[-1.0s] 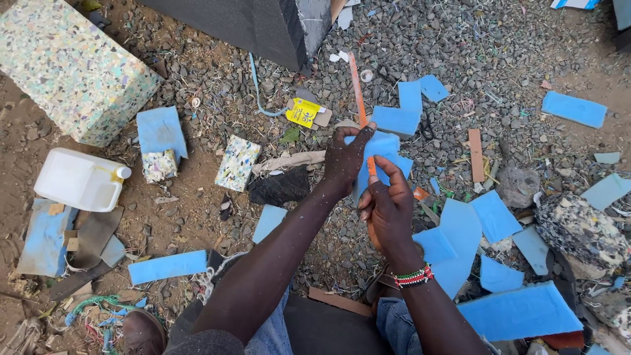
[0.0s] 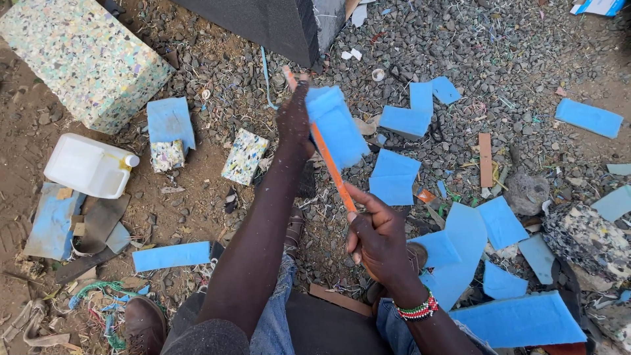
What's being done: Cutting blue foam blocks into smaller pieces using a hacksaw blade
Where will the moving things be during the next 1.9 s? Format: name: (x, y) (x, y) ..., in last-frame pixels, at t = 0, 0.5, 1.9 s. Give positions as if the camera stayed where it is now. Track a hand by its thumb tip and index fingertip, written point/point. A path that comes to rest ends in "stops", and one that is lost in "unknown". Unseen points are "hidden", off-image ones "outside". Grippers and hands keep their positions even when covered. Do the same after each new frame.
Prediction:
orange hacksaw blade: (320, 145) (317, 169) (361, 125)
blue foam block: (336, 128) (316, 119) (374, 155)
left hand: (310, 77)/(318, 96) (274, 72)/(307, 81) (366, 98)/(364, 114)
right hand: (352, 216)/(348, 186) (353, 234)/(346, 203) (379, 185)/(382, 160)

